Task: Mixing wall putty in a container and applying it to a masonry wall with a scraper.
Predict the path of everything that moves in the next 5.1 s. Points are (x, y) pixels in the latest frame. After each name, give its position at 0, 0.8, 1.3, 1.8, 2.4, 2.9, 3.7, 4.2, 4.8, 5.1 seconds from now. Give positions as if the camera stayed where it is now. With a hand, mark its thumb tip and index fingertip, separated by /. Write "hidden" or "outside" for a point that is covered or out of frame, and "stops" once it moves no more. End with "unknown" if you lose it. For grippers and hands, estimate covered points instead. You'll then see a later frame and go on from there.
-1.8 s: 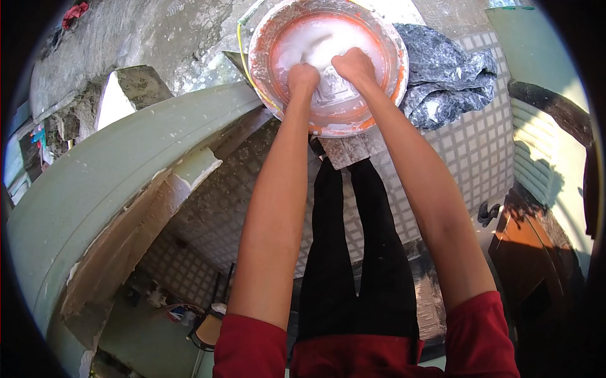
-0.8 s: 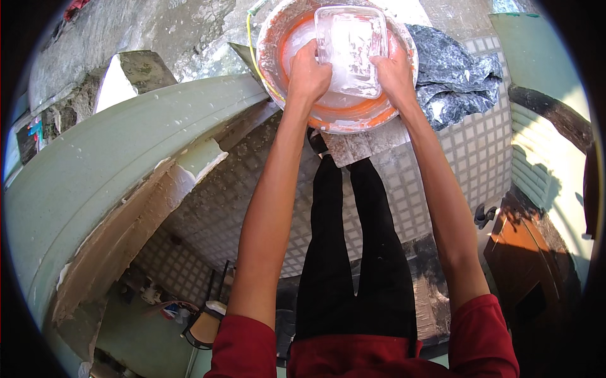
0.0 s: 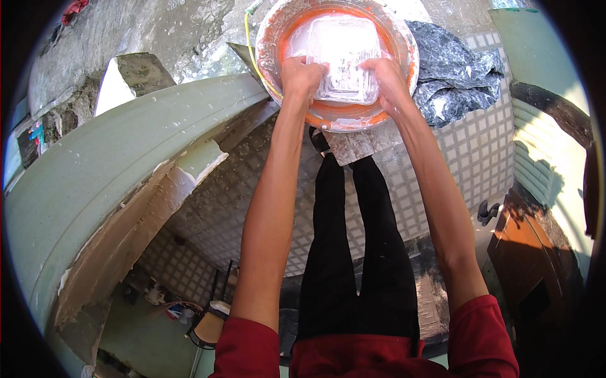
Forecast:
clear rectangular plastic container: (343, 60) (340, 64) (346, 62) (344, 71) (346, 71) (328, 25) (356, 27) (336, 39) (333, 44) (333, 48)
left hand: (327, 66)/(317, 66) (323, 54)/(305, 65) (337, 50)/(317, 49) (336, 71)/(322, 55) (328, 60)/(316, 71) (319, 30)/(314, 29) (313, 33)/(316, 8) (307, 47)/(303, 34) (317, 56)/(316, 57) (315, 60)/(314, 60)
right hand: (359, 66)/(354, 60) (364, 67)/(367, 43) (361, 63)/(358, 59) (350, 57)/(359, 61) (357, 46)/(362, 46) (345, 32)/(342, 0) (380, 50)/(389, 20) (373, 54)/(377, 49) (363, 65)/(364, 45) (362, 66)/(362, 45)

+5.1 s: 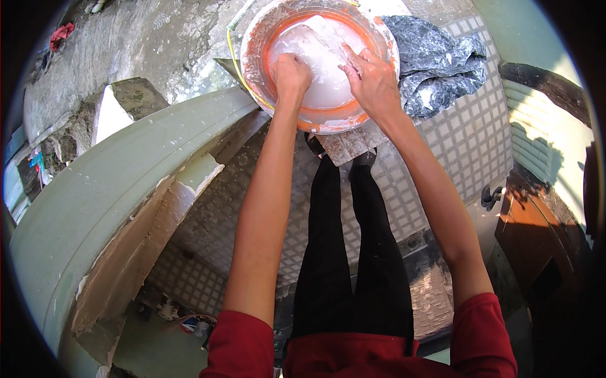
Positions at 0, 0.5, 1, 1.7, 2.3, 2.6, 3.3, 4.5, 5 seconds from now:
clear rectangular plastic container: (315, 53) (320, 54) (318, 55) (301, 44) (302, 52) (312, 55) (317, 63) (321, 66) (323, 67)
left hand: (300, 66)/(300, 66) (300, 65)/(292, 61) (293, 63)/(288, 58) (276, 61)/(269, 50) (279, 68)/(270, 58) (287, 68)/(280, 60) (290, 75)/(280, 67) (297, 75)/(294, 72) (294, 76)/(288, 73)
right hand: (344, 67)/(342, 46) (351, 61)/(350, 50) (353, 65)/(356, 62) (343, 54)/(345, 49) (342, 57)/(341, 55) (336, 58)/(337, 59) (354, 58)/(354, 60) (350, 62)/(355, 59) (348, 63)/(352, 68)

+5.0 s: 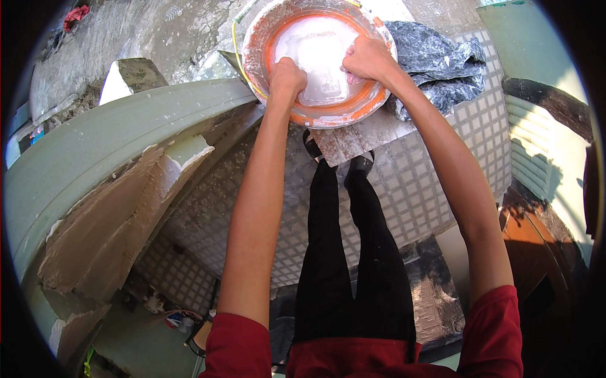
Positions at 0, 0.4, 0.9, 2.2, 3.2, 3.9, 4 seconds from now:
clear rectangular plastic container: (324, 66) (321, 62) (315, 46) (351, 75) (373, 164) (361, 133) (362, 131)
left hand: (295, 74)/(290, 71) (292, 70)/(288, 66) (280, 52)/(280, 49) (305, 76)/(301, 70) (349, 167)/(347, 163) (332, 133)/(329, 128) (332, 133)/(330, 128)
right hand: (348, 63)/(352, 69) (355, 63)/(359, 67) (348, 52)/(351, 57) (386, 70)/(388, 69) (395, 163)/(395, 163) (377, 128)/(377, 128) (377, 129)/(377, 128)

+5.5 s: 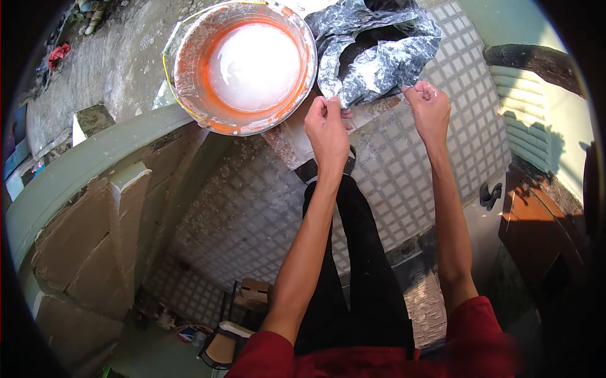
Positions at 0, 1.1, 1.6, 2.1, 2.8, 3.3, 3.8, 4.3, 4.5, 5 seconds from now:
powder-dusted black plastic bag: (373, 51) (361, 55) (369, 56) (373, 59) (366, 60) stops
left hand: (333, 97)/(339, 111) (355, 126)/(349, 131) (350, 127)/(346, 131) (347, 120)/(343, 131) (359, 118)/(353, 119) (343, 192)/(335, 174) (312, 192)/(306, 180) (308, 193)/(304, 180) (310, 191)/(306, 178) (319, 185)/(315, 173)
right hand: (406, 90)/(411, 99) (347, 85)/(336, 69) (349, 84)/(343, 75) (364, 49)/(357, 53) (360, 79)/(356, 80) (305, 133)/(311, 122) (308, 117)/(312, 107) (308, 132)/(304, 117) (312, 137)/(306, 122) (315, 133)/(310, 125)

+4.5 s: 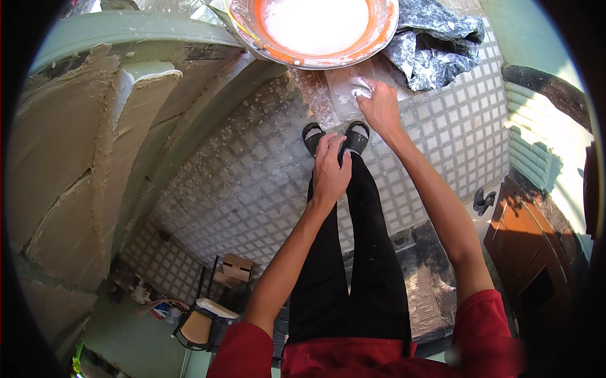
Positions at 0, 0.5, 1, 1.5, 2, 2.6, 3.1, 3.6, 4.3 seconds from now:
left hand: (346, 153)/(343, 139) (356, 149)/(354, 135) (381, 121)/(367, 112) (414, 83)/(405, 92) (415, 84)/(407, 83) (410, 89)/(403, 89) (414, 87)/(404, 86) (425, 85)/(408, 67) (443, 128)/(427, 90)
right hand: (360, 96)/(355, 81) (361, 94)/(357, 84) (435, 70)/(436, 59) (396, 29)/(396, 22) (392, 49)/(390, 41) (411, 69)/(410, 57) (411, 55)/(417, 57) (438, 53)/(433, 49) (366, 91)/(366, 78)

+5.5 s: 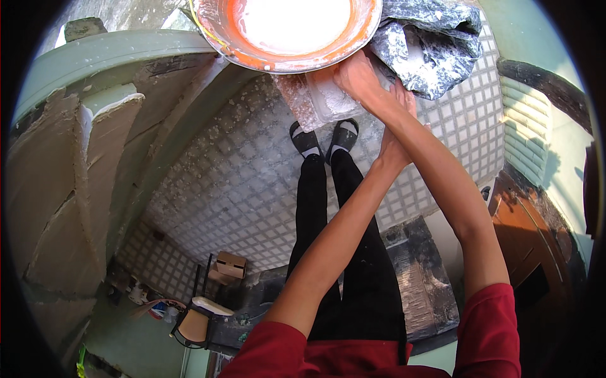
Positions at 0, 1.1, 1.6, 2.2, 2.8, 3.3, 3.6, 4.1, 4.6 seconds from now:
powder-dusted black plastic bag: (427, 44) (423, 42) (423, 42) (427, 32) stops
left hand: (428, 129)/(404, 90) (418, 109)/(386, 82) (418, 110)/(391, 79) (411, 113)/(380, 78) (368, 148)/(366, 134) (340, 152)/(339, 136) (335, 153)/(334, 136) (330, 152)/(328, 135) (322, 153)/(320, 137)
right hand: (335, 68)/(334, 58) (404, 48)/(404, 42) (401, 56)/(401, 50) (426, 58)/(423, 47) (352, 89)/(355, 79) (420, 54)/(421, 48) (418, 50)/(424, 46) outside (302, 22)/(304, 18)

